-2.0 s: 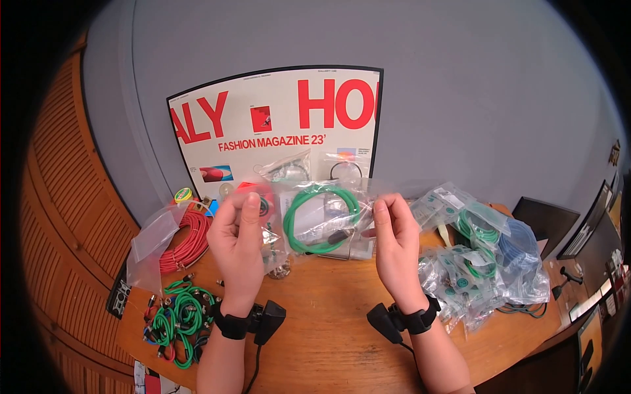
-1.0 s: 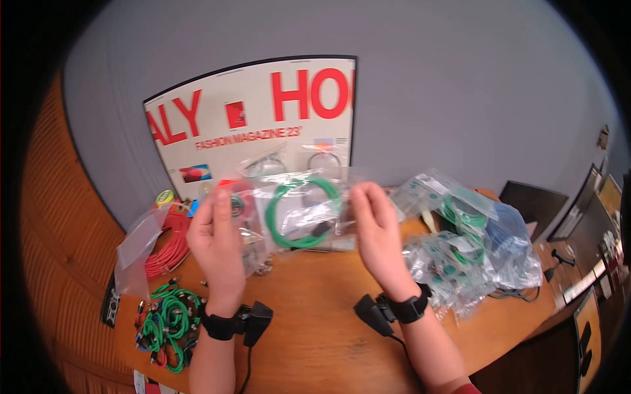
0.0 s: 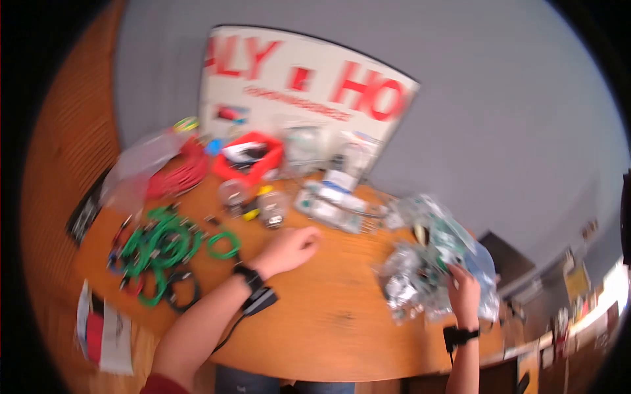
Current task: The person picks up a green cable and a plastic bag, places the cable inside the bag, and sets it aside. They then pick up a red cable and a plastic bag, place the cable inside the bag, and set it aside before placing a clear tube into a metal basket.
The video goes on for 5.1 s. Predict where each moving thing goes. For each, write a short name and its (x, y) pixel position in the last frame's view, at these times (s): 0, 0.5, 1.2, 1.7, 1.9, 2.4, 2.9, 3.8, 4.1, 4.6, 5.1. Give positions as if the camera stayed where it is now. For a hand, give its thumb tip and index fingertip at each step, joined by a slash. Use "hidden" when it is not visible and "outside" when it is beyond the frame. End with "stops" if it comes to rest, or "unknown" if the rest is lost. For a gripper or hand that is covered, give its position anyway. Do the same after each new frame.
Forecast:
clear bag with coiled green cable: (449, 254) (433, 253) (446, 263) stops
short green cable with metal connectors: (224, 245) (224, 245) (219, 246) (323, 179) (401, 168) (411, 176) (416, 171) (404, 180) (400, 171) (427, 173) (422, 179)
clear plastic bag with white label: (332, 206) (332, 206) (332, 206) (332, 206) (332, 206) (332, 206) (343, 192) (369, 148) (363, 166) (345, 172) (355, 176)
left hand: (314, 246)/(316, 240) (301, 239)/(308, 242) (299, 245)/(300, 234) (305, 245)/(308, 247) (305, 234)/(311, 233) (329, 199)/(333, 189) (341, 170)/(339, 167) (340, 156)/(336, 138) (340, 155)/(332, 138) (326, 144)/(329, 144) (329, 147)/(330, 146)
right hand: (452, 276)/(451, 265) (399, 257)/(398, 231) (218, 259)/(220, 250) (311, 216)/(324, 190) (389, 196)/(404, 175) (414, 192)/(425, 184) (420, 186)/(427, 181) (393, 175)/(393, 178) (416, 164)/(404, 166) (450, 173)/(435, 158) (447, 176)/(429, 168)

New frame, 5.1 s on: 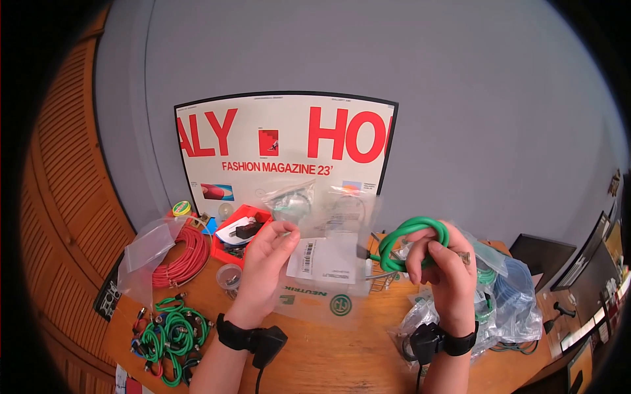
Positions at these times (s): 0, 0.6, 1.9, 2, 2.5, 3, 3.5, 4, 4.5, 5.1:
short green cable with metal connectors: (411, 243) (392, 228) (376, 228) (380, 223) (371, 232) (356, 241) (329, 239) (375, 213) (356, 222) (354, 222)
clear plastic bag with white label: (329, 259) (323, 247) (320, 240) (317, 238) (320, 247) (328, 247) (316, 239) (351, 191) (362, 192) (366, 194)
left hand: (292, 234)/(296, 230) (290, 242)/(274, 201) (288, 238)/(285, 200) (291, 240)/(289, 200) (285, 236)/(295, 209) (308, 253)/(309, 224) (307, 245)/(305, 228) (314, 256)/(308, 220) (283, 235)/(302, 239) (331, 276)/(312, 225)
right hand: (436, 241)/(410, 236) (413, 232)/(405, 200) (407, 224)/(381, 209) (411, 222)/(385, 209) (404, 223)/(380, 224) (395, 230)/(371, 221) (365, 248)/(359, 243) (377, 240)/(367, 236) (367, 248)/(355, 242) (364, 248)/(354, 243)

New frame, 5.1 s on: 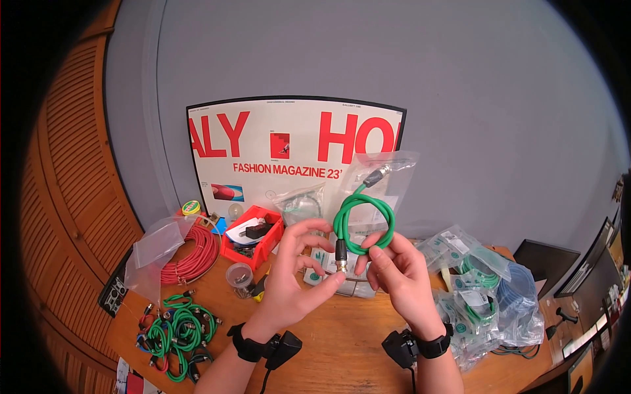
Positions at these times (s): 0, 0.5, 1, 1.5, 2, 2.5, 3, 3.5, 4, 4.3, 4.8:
short green cable with metal connectors: (364, 224) (354, 241) (321, 325) (313, 393) outside outside (340, 334) (332, 332) (328, 332) (331, 338) (340, 316)
clear plastic bag with white label: (375, 197) (363, 200) (293, 269) (327, 361) stops
left hand: (341, 274)/(325, 226) (319, 259)/(313, 222) (279, 263)/(272, 247) outside/(284, 358) outside outside (340, 319)/(340, 326) (333, 317)/(329, 321) (331, 317)/(331, 312) (332, 319)/(338, 306) (324, 313)/(330, 310)
right hand: (373, 248)/(363, 244) (366, 258)/(356, 255) (345, 327)/(335, 330) outside outside outside (351, 333)/(357, 326) (342, 335)/(339, 331) (340, 335)/(337, 338) (343, 339)/(334, 345) (350, 317)/(339, 322)

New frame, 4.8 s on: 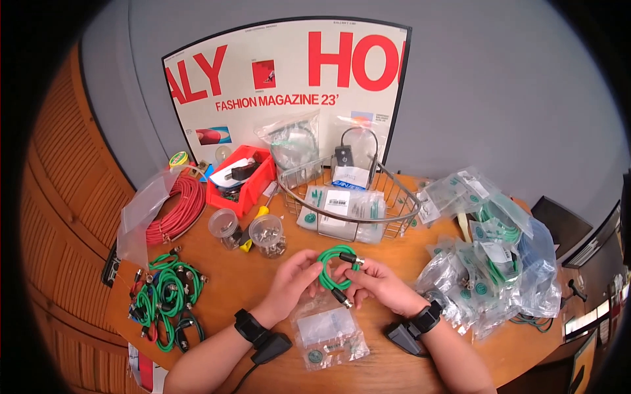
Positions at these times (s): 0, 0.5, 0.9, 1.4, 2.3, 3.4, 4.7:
short green cable with metal connectors: (337, 268) (337, 269) (336, 255) (327, 259) (336, 247) (336, 265) (346, 262)
left hand: (317, 264)/(326, 260) (315, 260)/(327, 271) (318, 265)/(329, 262) (327, 277)/(330, 266) (321, 263)/(329, 258) (311, 256)/(319, 244) (323, 268)/(330, 241)
right hand: (349, 269)/(336, 275) (347, 273)/(335, 279) (355, 265)/(347, 251) (337, 289)/(338, 254) (383, 242)/(361, 235) (348, 286)/(340, 252) (367, 254)/(350, 251)

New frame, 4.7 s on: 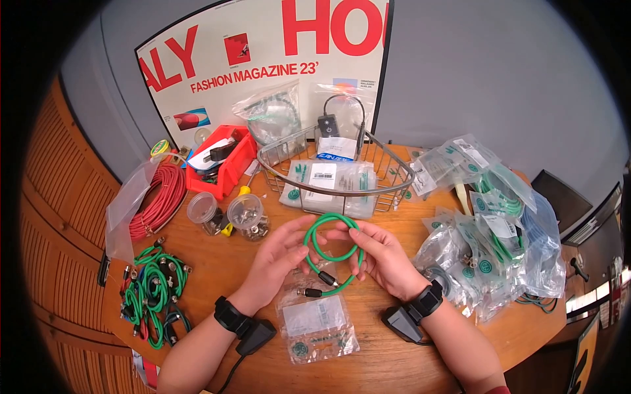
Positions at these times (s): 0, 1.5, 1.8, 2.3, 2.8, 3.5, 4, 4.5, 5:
short green cable with metal connectors: (332, 241) (324, 247) (331, 241) (327, 243) (319, 238) (324, 239) (318, 234) (300, 240) (316, 250)
left hand: (306, 248)/(313, 219) (308, 252)/(300, 247) (323, 288)/(317, 237) (324, 284)/(307, 225) (315, 260)/(303, 229) (305, 244)/(294, 215) (287, 241)/(290, 224) (226, 250)/(231, 231) (193, 232)/(197, 214)
right hand: (355, 230)/(336, 228) (349, 237)/(336, 217) (359, 231)/(343, 217) (350, 236)/(339, 214) (341, 249)/(333, 218) (350, 237)/(331, 232) (358, 227)/(339, 224) (383, 238)/(363, 235) (381, 279)/(365, 273)

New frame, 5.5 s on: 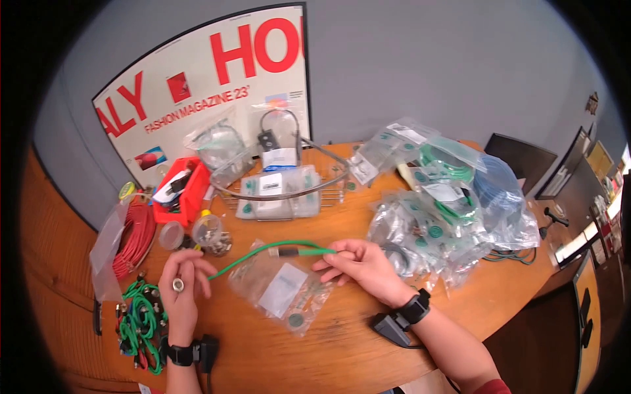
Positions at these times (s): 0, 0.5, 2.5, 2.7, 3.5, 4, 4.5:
short green cable with metal connectors: (262, 249) (307, 222) (253, 242) (246, 237) (244, 267) (305, 273) (285, 253)
left hand: (191, 264)/(199, 257) (251, 310)/(238, 311) (241, 307)/(244, 298) (226, 311)/(236, 291) (200, 290)/(200, 264) (193, 273)/(225, 266) (201, 276)/(228, 263)
right hand: (331, 257)/(323, 256) (343, 262)/(335, 252) (270, 280)/(270, 280) (264, 288)/(262, 275) (257, 343)/(256, 332) (271, 332)/(270, 325) (265, 310)/(269, 308)

